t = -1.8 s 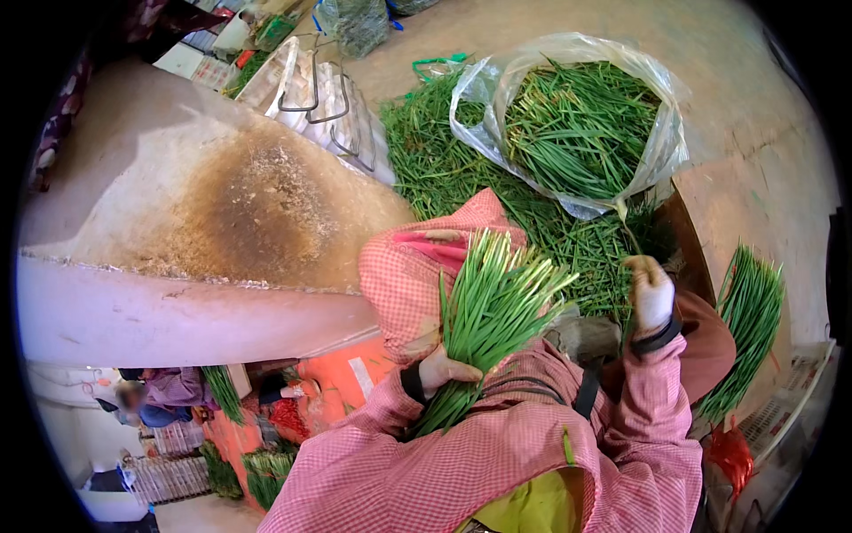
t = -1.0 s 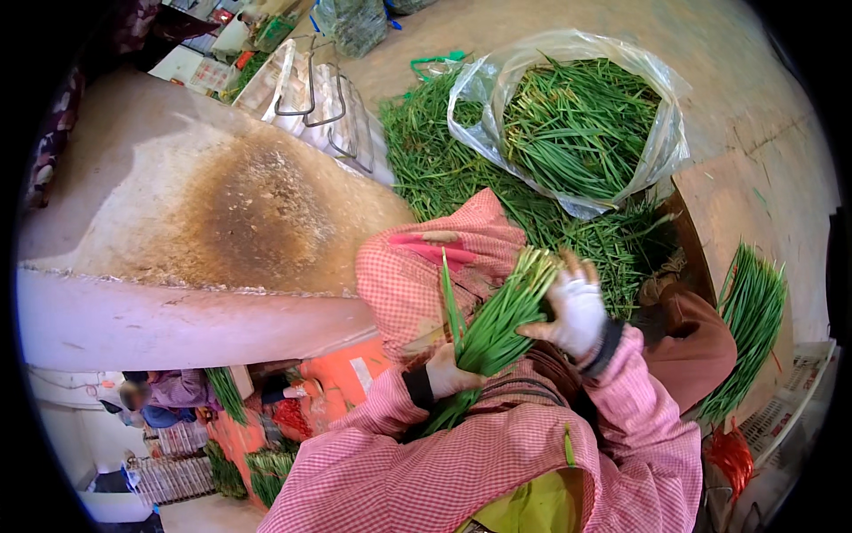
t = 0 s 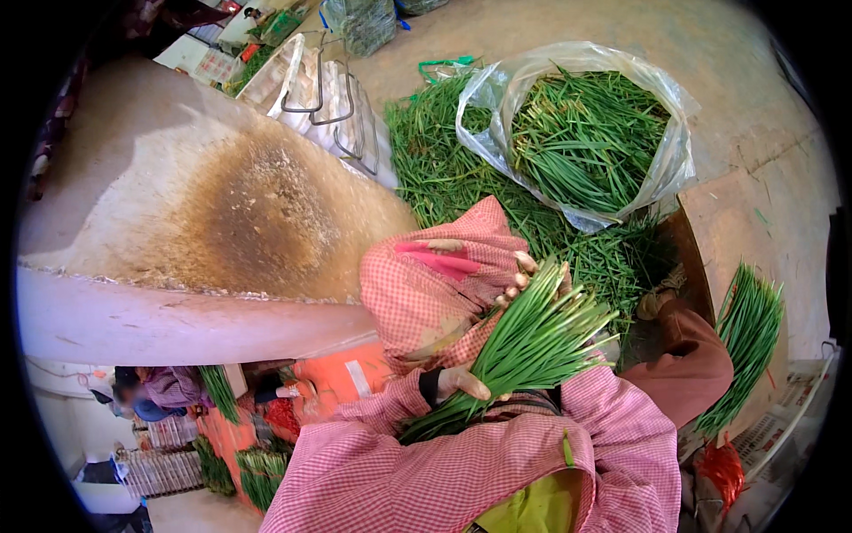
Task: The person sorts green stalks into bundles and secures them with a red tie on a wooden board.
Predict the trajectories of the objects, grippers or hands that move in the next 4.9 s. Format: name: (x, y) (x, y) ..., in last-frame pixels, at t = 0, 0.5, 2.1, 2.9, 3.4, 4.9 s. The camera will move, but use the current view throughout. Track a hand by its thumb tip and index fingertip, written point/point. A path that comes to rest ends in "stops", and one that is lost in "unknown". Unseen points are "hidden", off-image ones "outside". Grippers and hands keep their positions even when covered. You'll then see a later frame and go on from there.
bunch of green stalks: (530, 344) (532, 356) (475, 214) (468, 282) (474, 286) (778, 328)
left hand: (486, 397)/(521, 371) (508, 367)/(532, 300) (407, 126)/(401, 102) (502, 375)/(505, 373) (507, 375)/(506, 371) (694, 259)/(688, 208)
right hand: (545, 278)/(510, 281) (553, 281)/(515, 289) (548, 325)/(544, 319) (565, 308)/(563, 299) (543, 277)/(539, 265) (761, 333)/(779, 317)

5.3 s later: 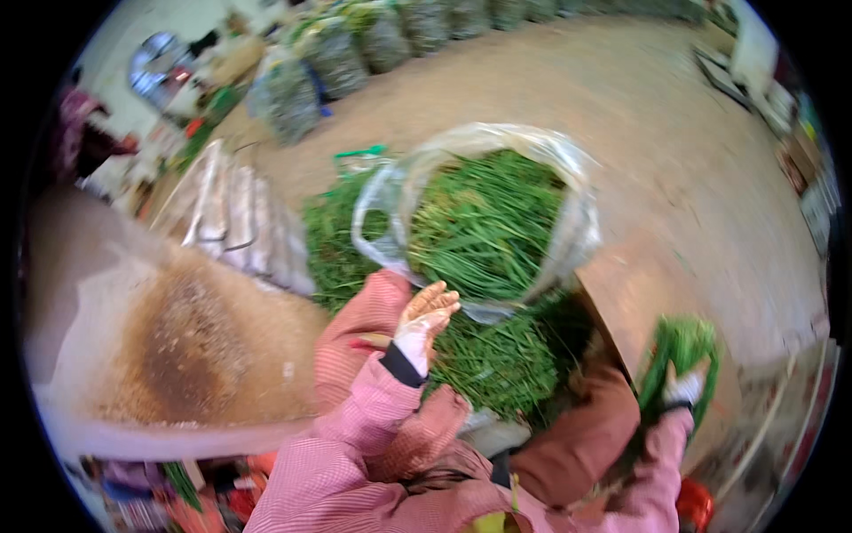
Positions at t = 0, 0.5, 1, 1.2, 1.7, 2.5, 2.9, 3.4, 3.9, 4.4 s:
bunch of green stalks: hidden hidden (459, 245) (457, 252) (453, 250) (467, 259) (460, 253) (473, 263) (551, 282) (512, 303)
left hand: (444, 311)/(443, 285) (433, 274)/(432, 279) (461, 263)/(437, 282) (461, 272)/(439, 289) (466, 274)/(444, 282) (464, 279)/(447, 282) (452, 272)/(444, 285) (457, 279)/(443, 283) (469, 222)/(430, 219) (505, 300)/(487, 205)
right hand: (675, 365)/(710, 354) (542, 247)/(552, 223) (468, 225)/(485, 203) (472, 230)/(477, 215) (445, 235)/(445, 198) (484, 226)/(487, 210) (448, 267)/(449, 234) (460, 280)/(462, 262) (597, 264)/(602, 260) (538, 241)/(542, 220)

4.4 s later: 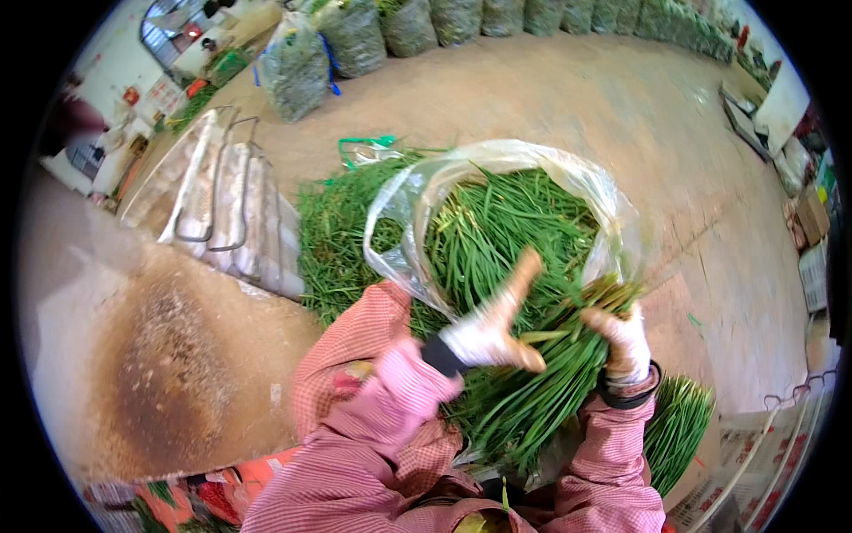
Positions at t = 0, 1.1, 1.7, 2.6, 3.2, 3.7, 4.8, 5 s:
bunch of green stalks: (549, 376) (467, 404) (389, 468) (372, 495) (399, 462) (385, 455) (383, 437) (372, 426)
left hand: (540, 369)/(536, 256) (452, 478)/(410, 392) (354, 505)/(366, 483) (332, 490)/(358, 479) (353, 504)/(364, 482) (338, 518)/(353, 499) (346, 472)/(342, 439) (305, 458)/(323, 430)
right hand: (591, 316)/(594, 287) (445, 444)/(455, 414) (470, 424)/(456, 406) (413, 523)/(398, 491) (449, 416)/(454, 420) (567, 357)/(558, 362) (424, 423)/(431, 403) (533, 405)/(522, 399)

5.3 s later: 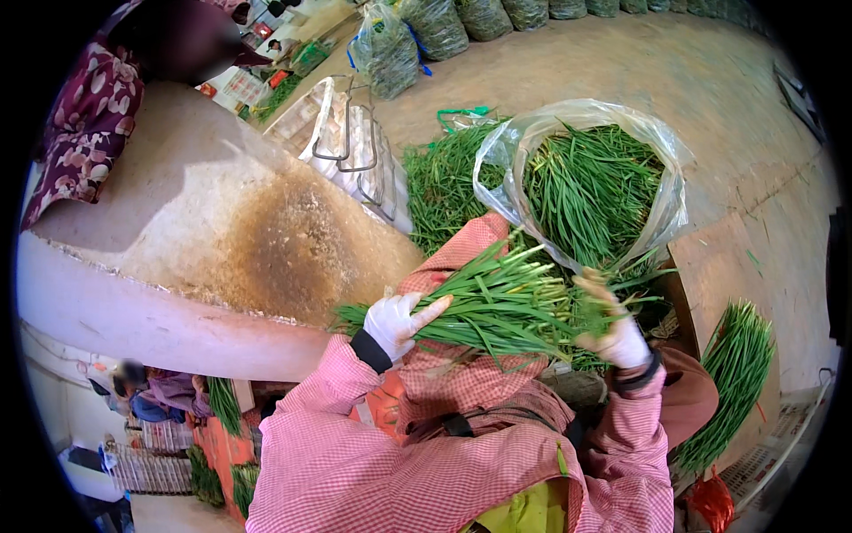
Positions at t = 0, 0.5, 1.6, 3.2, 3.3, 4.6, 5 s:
bunch of green stalks: (490, 304) (507, 323) (487, 333) (471, 322) (479, 323) (519, 366) (527, 377)
left hand: (418, 323)/(448, 297) (431, 327)/(460, 309) (428, 337)/(441, 318) (433, 377)/(443, 359) (446, 372)/(457, 355) (451, 410)/(468, 368) (495, 415)/(530, 367)
right hand: (579, 330)/(581, 294) (610, 303)/(598, 304) (623, 296)/(602, 296) (514, 335)/(543, 295) (522, 306)/(515, 297) (557, 287)/(519, 279) (549, 290)/(514, 294)

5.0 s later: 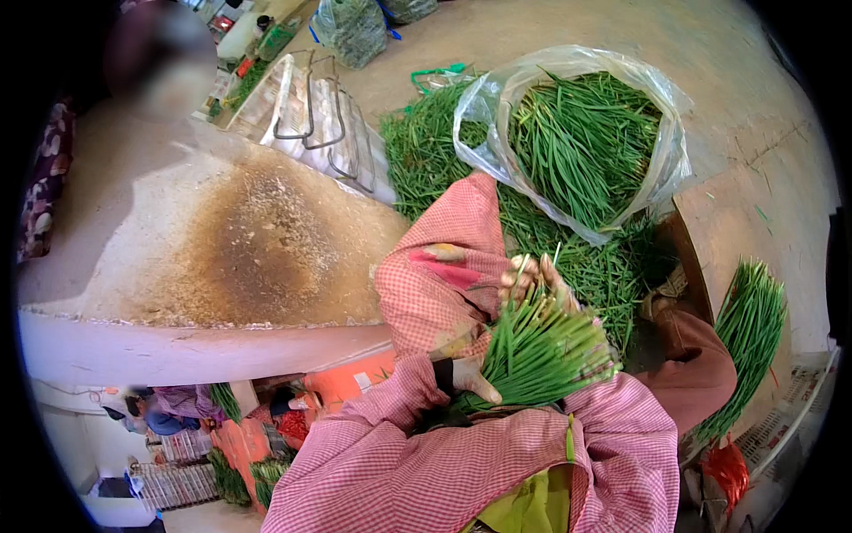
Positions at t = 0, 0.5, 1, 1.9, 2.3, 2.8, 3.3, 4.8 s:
bunch of green stalks: (535, 354) (514, 336) (513, 340) (489, 339) (521, 344) (502, 337) (507, 336) (511, 333)
left hand: (503, 399)/(538, 341) (501, 374)/(503, 349) (477, 343)/(502, 341) (473, 340)/(496, 337) (510, 396)/(520, 355) (481, 384)/(505, 357) (499, 399)/(515, 360) (486, 354)/(509, 340)
right hand: (554, 254)/(515, 261) (523, 338)/(546, 258) (618, 253)/(604, 259) (510, 356)/(511, 340) (543, 254)/(535, 264) (590, 355)/(586, 338) (570, 247)/(552, 252) (525, 313)/(531, 293)

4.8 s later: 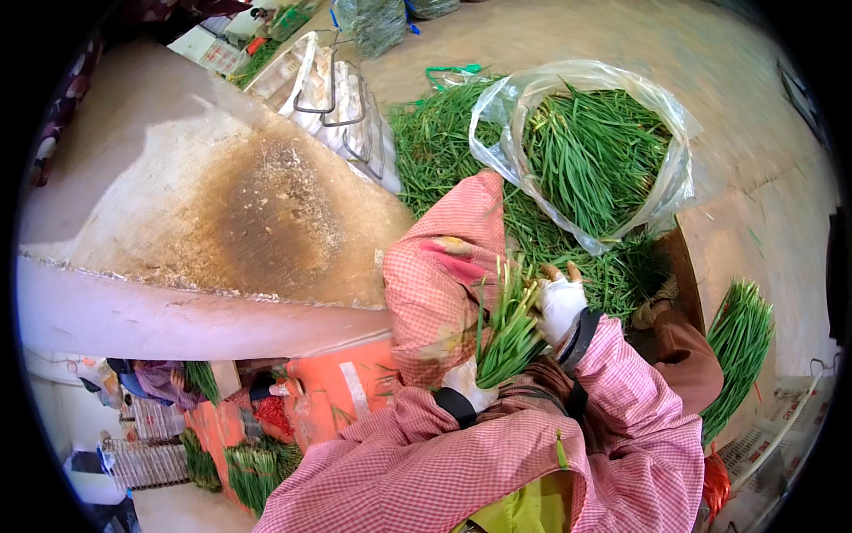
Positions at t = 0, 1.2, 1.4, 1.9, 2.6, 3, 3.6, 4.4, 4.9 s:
bunch of green stalks: (509, 330) (528, 342) (524, 336) (527, 336) (529, 349) (638, 273) (526, 368) (505, 363) (489, 269)
left hand: (483, 350)/(505, 338) (505, 406)/(527, 361) (497, 408)/(521, 362) (517, 395)/(535, 351) (533, 311)/(548, 299) (445, 244)/(430, 203) (557, 349)/(589, 321) (542, 294)/(558, 292) (414, 193)/(412, 180)
right hand: (525, 310)/(530, 291) (600, 249)/(571, 255) (617, 232)/(615, 243) (554, 290)/(544, 255) (553, 277)/(557, 260) (699, 211)/(703, 185) (565, 261)/(541, 245) (507, 244)/(501, 215) (646, 313)/(641, 314)

